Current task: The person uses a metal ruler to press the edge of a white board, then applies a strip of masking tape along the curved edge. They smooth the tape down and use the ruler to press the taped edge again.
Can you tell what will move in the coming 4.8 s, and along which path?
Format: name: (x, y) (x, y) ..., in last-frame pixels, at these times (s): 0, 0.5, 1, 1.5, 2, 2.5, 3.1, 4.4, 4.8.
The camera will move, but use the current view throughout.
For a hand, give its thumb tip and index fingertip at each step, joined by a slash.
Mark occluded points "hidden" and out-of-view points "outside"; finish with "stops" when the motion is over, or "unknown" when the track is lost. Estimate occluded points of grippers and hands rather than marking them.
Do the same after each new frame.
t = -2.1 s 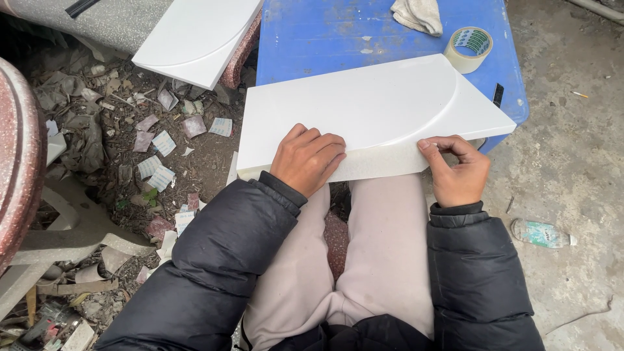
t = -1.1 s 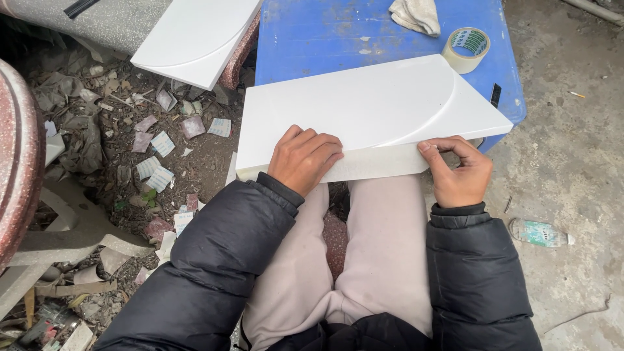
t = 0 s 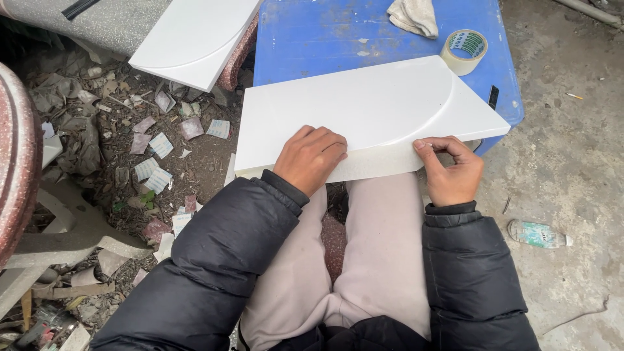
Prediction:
strip of masking tape: (343, 169) (353, 167) (360, 166) (367, 164) (377, 162) (378, 163) (378, 163) (385, 162) (384, 162)
left hand: (345, 152)/(342, 152) (353, 151)/(350, 151) (359, 149)/(356, 150) (366, 146)/(363, 148) (372, 144)/(371, 146) (374, 143)/(373, 144) (375, 143)/(372, 143) (383, 140)/(379, 142) (382, 140)/(378, 141)
right hand: (417, 140)/(421, 143) (417, 139)/(420, 142) (416, 138)/(420, 142) (416, 138)/(420, 141) (415, 136)/(418, 138) (419, 137)/(421, 140) (419, 136)/(421, 139) (414, 136)/(419, 138) (492, 131)/(480, 141)

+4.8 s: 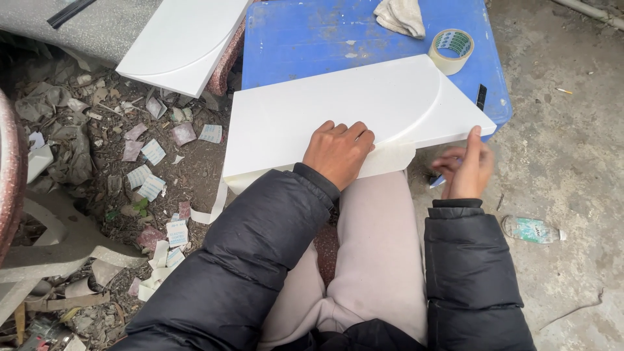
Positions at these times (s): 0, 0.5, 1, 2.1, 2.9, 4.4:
white board with curved groove: (341, 112) (338, 112) (331, 125) (340, 136) (340, 141) (337, 135)
strip of masking tape: (373, 163) (368, 165) (365, 181) (357, 200) (305, 207) (311, 200)
left hand: (370, 141)/(367, 142) (361, 146)/(357, 147) (358, 155)/(358, 157) (343, 183)/(344, 185) (239, 195)/(237, 194) (246, 196)/(225, 171)
right hand: (479, 129)/(469, 139) (443, 123)/(439, 134) (432, 149)/(432, 163) (433, 168)/(426, 182) (435, 171)/(424, 183) (456, 161)/(464, 149)

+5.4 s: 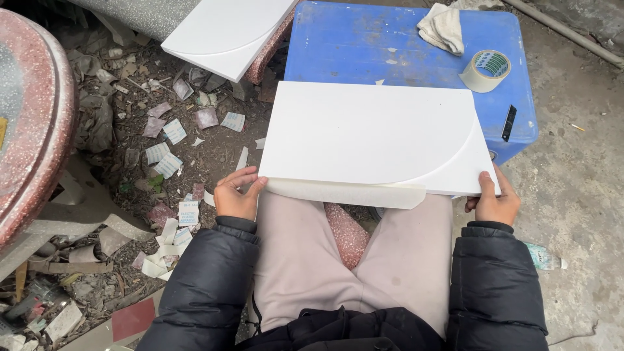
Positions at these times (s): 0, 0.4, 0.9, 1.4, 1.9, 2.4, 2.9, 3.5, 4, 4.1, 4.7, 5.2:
left hand: (264, 179)/(259, 177) (263, 182)/(261, 181) (264, 182)/(264, 176) (266, 180)/(265, 180) (264, 177)/(262, 180) (266, 178)/(262, 182) (262, 175)/(263, 165) (289, 191)/(288, 165) (289, 183)/(293, 162) (290, 183)/(293, 164) (295, 179)/(294, 163) (338, 184)/(341, 156)

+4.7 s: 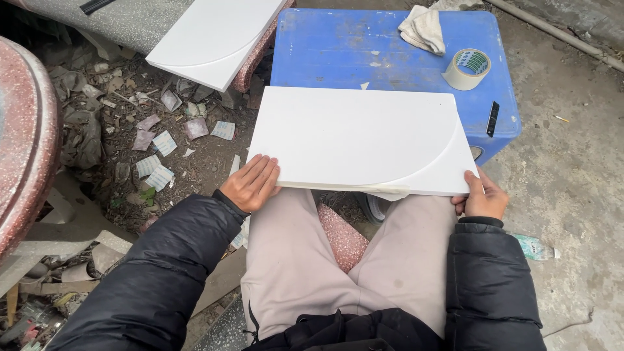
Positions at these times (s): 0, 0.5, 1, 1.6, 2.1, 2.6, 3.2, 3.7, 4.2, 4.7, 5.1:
strip of masking tape: (327, 187) (329, 185) (343, 185) (319, 183) (317, 183) (318, 183) (321, 183) (321, 182) (345, 186) (303, 181) (356, 186)
left hand: (283, 184)/(281, 169) (327, 187)/(328, 158) (339, 170)/(343, 154) (379, 180)/(387, 164) (398, 187)/(401, 172) (402, 189)/(403, 173) (396, 186)/(410, 172) (402, 179)/(430, 170) (344, 189)/(345, 168) (376, 187)/(371, 164) (359, 188)/(366, 169)

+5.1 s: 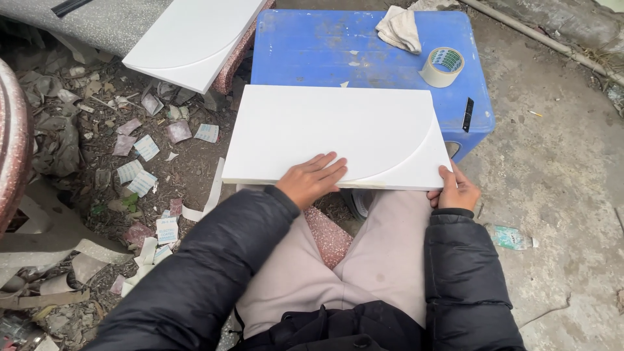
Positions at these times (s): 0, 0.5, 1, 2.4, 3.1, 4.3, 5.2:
white board with curved groove: (338, 135) (337, 133) (337, 132) (364, 143) (359, 184) (375, 184) (372, 181)
strip of masking tape: (340, 185) (302, 179) (305, 179) (324, 154) (357, 212) (359, 211) (347, 211)
left hand: (343, 188)/(349, 168) (259, 176)/(260, 160) (309, 176)/(312, 153) (241, 168)/(242, 149) (264, 226)/(233, 214) (271, 227)/(245, 198) (250, 220)/(226, 199)
right hand: (442, 167)/(448, 161) (439, 167)/(446, 160) (439, 167)/(446, 161) (505, 123)/(483, 127) (561, 173)/(549, 155) (583, 196)/(558, 198) (582, 203)/(548, 204)

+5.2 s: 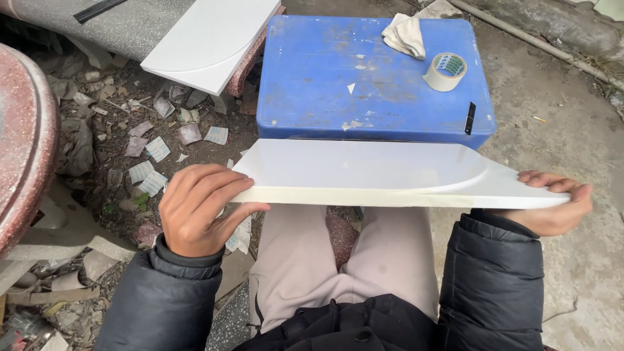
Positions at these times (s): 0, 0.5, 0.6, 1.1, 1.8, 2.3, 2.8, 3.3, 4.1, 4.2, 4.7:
white board with curved groove: (385, 169) (383, 168) (384, 168) (391, 171) (352, 125) (343, 100) (340, 103) (345, 105) (343, 104) stops
strip of masking tape: (361, 197) (351, 193) (351, 194) (359, 213) (326, 167) (328, 150) (323, 158) (328, 160) hidden hidden hidden
dark metal ruler-like blade: (470, 118) (470, 118) (470, 118) (470, 118) (470, 118) (470, 118) (472, 121) (467, 136) (376, 151) (375, 152) (350, 152)
left hand: (270, 203)/(250, 182) (258, 198)/(234, 176) (255, 191)/(237, 177) (268, 214)/(242, 201) (253, 172)/(238, 165) (275, 156)/(275, 148) (289, 173)/(274, 139) (284, 179)/(293, 155) (289, 166)/(255, 152) (293, 172)/(254, 151) (296, 165)/(251, 145)
right hand: (586, 190)/(553, 192) (581, 198)/(552, 201) (584, 201)/(553, 199) (574, 202)/(558, 206) (504, 139)/(490, 155) (473, 103)/(462, 116) (467, 130)/(489, 136) (464, 145)/(473, 144) (377, 169)/(383, 158) (375, 169)/(382, 158) (352, 171)/(359, 159)

